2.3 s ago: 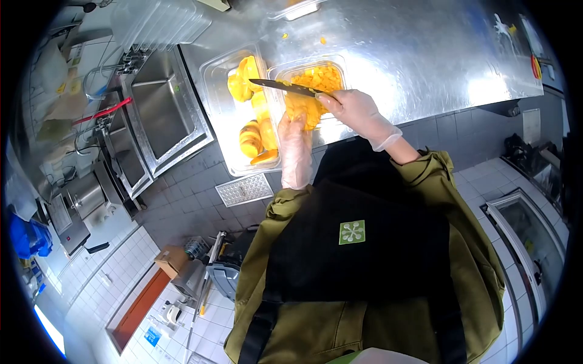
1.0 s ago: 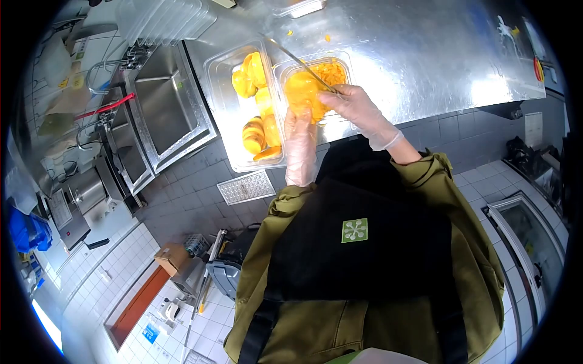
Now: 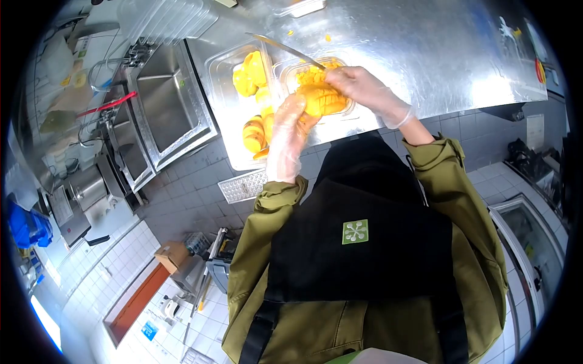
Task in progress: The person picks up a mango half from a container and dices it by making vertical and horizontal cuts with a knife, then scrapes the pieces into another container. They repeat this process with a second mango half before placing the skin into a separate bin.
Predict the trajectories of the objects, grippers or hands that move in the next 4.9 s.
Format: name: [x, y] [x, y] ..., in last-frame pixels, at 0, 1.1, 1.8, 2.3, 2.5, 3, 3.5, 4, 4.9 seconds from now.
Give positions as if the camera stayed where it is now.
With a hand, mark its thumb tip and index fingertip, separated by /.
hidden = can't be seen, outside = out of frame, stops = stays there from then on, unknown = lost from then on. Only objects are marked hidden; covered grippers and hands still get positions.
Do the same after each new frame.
black-handled kitchen knife: [305, 58] [302, 96] [305, 96] [295, 87] [293, 80] [304, 97] [298, 85] [308, 90] [301, 86]
mango half: [321, 99] [293, 83] [305, 89] [302, 94] [299, 95] [294, 93] [298, 97] [300, 99] [308, 105]
left hand: [299, 101]/[302, 90] [303, 96]/[302, 88] [307, 99]/[304, 87] [311, 102]/[310, 95] [310, 102]/[309, 97] [291, 102]/[285, 89] [303, 103]/[297, 91] [303, 102]/[297, 88] [309, 112]/[309, 98]
right hand: [326, 74]/[327, 85] [327, 110]/[344, 111] [331, 105]/[343, 110] [317, 102]/[336, 107] [313, 94]/[330, 108] [332, 109]/[343, 113] [323, 99]/[339, 104] [331, 104]/[345, 110] [325, 100]/[342, 106]

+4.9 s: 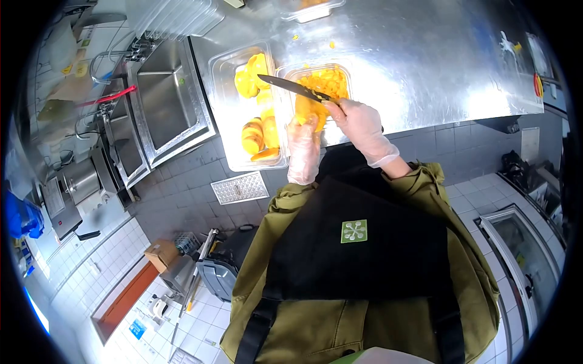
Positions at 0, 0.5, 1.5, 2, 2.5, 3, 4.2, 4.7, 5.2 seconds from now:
black-handled kitchen knife: [304, 91] [310, 83] [297, 102] [297, 99] [304, 81] [304, 97] [306, 81] [305, 97] [315, 100]
left hand: [312, 117]/[312, 103] [314, 126]/[315, 112] [306, 121]/[309, 112] [304, 120]/[308, 111] [303, 119]/[306, 109] [301, 108]/[298, 97] [298, 121]/[295, 104] [301, 122]/[303, 109] [311, 126]/[317, 118]
right hand: [328, 105]/[343, 113] [334, 97]/[346, 107] [312, 114]/[331, 115] [316, 111]/[335, 113] [324, 92]/[340, 101] [328, 112]/[339, 119] [331, 98]/[340, 108] [332, 107]/[345, 117] [343, 106]/[354, 120]

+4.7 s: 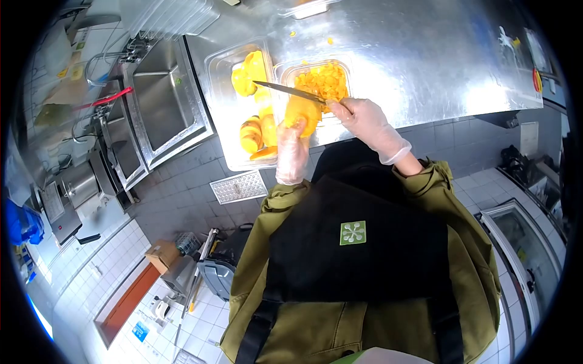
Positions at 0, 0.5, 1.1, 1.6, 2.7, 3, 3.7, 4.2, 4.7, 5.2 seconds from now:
black-handled kitchen knife: [304, 95] [315, 97] [307, 94] [312, 102] [326, 92] [331, 99] [331, 98] [364, 92] [327, 73] [315, 80]
mango half: [302, 112] [308, 116] [304, 115] [310, 116] [236, 87] [239, 77] stops
left hand: [300, 120]/[302, 107] [311, 124]/[317, 116] [300, 124]/[304, 107] [309, 121]/[314, 110] [244, 97]/[241, 94] [259, 90]/[251, 93] [327, 106]/[319, 82] [324, 103]/[310, 80] [317, 99]/[312, 102] [310, 97]/[304, 96]
right hand: [332, 104]/[345, 114] [343, 103]/[355, 117] [335, 102]/[347, 109] [343, 111]/[353, 118] [352, 105]/[365, 108] [349, 109]/[367, 111] [339, 109]/[352, 101] [378, 105]/[398, 96] [346, 98]/[343, 103] [340, 79]/[334, 107]

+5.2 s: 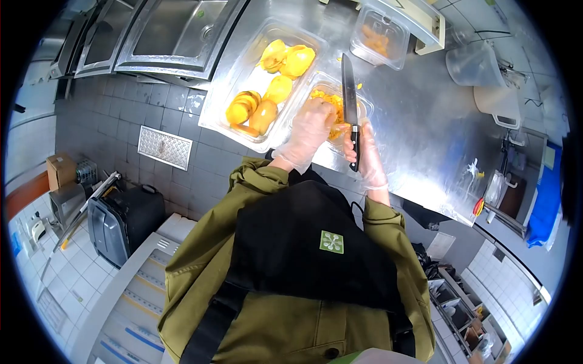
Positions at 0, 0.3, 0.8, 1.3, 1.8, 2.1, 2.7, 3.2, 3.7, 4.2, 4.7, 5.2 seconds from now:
black-handled kitchen knife: [351, 107] [354, 107] [352, 101] [386, 114] [388, 122] [364, 110] [365, 135] [366, 129] [357, 142] [361, 125] [363, 134] [359, 134]
mango half: [279, 88] [279, 88] [279, 88] [279, 88] [281, 84] [279, 72] [357, 103] [351, 105] [340, 94] [347, 94] [343, 92] [341, 92]
left hand: [334, 116]/[331, 112] [338, 121]/[337, 115] [360, 129]/[359, 127] [332, 117]/[332, 114] [288, 89]/[277, 77] [291, 74]/[290, 55] [342, 76]/[376, 83] [340, 78]/[367, 91] [327, 71]/[354, 84] [335, 69]/[364, 81] [331, 68]/[359, 78] [328, 69]/[358, 76]
right hand: [369, 121]/[347, 135] [375, 120]/[344, 124] [372, 123]/[349, 131] [397, 135]/[377, 128] [378, 146]/[385, 132] [367, 155]/[375, 133] [373, 181]/[382, 157] [372, 177]/[380, 152] [369, 191]/[373, 163] [374, 176]/[381, 148] [375, 187]/[380, 159] [371, 184]/[375, 155]

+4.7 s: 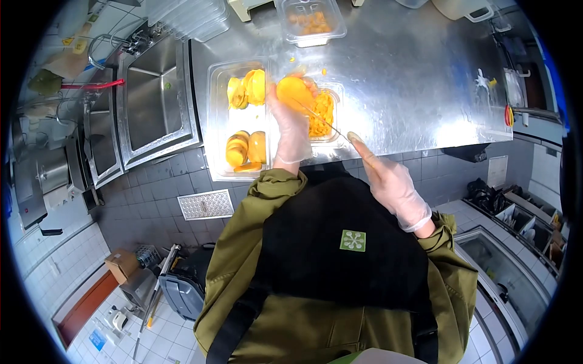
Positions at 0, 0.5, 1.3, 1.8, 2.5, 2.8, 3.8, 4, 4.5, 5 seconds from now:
black-handled kitchen knife: [328, 124] [326, 126] [319, 110] [320, 111] [327, 115] [318, 104] stops
mango half: [296, 95] [295, 95] [289, 94] [289, 91] [277, 87] [285, 88] [299, 91] [295, 98] [296, 101] [301, 100]
left hand: [269, 83]/[300, 74] [270, 85]/[297, 74] [262, 82]/[291, 76] [260, 79]/[295, 75] [251, 77]/[279, 71] [253, 78]/[287, 71] [288, 83]/[309, 75] [284, 87]/[305, 77] [280, 89]/[299, 79] [284, 87]/[304, 77]
right hand: [369, 166]/[356, 138] [365, 164]/[351, 136] [357, 154]/[343, 125] [361, 155]/[349, 125] [367, 159]/[357, 129] [357, 147]/[345, 117] [342, 119]/[351, 118] [338, 117]/[348, 118] stops

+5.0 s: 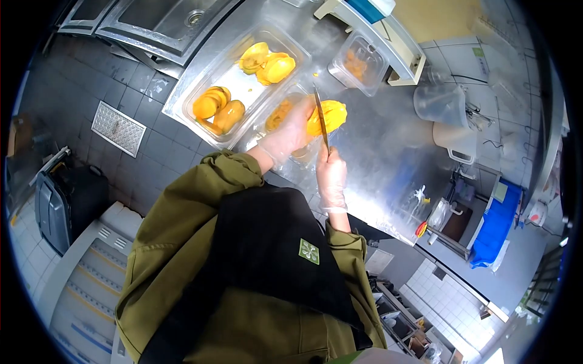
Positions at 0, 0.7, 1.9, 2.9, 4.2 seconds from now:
black-handled kitchen knife: [322, 124] [317, 120] [341, 127] [330, 133] [343, 134]
mango half: [326, 117] [326, 116] [336, 118] [327, 121] [334, 128]
left hand: [314, 94]/[331, 101] [307, 94]/[325, 99] [325, 97]/[337, 100] [318, 102]/[332, 106] [330, 107]/[343, 114]
right hand: [324, 147]/[326, 154] [318, 143]/[320, 148] [338, 154]/[339, 162] [329, 150]/[329, 159] [339, 153]/[338, 163]

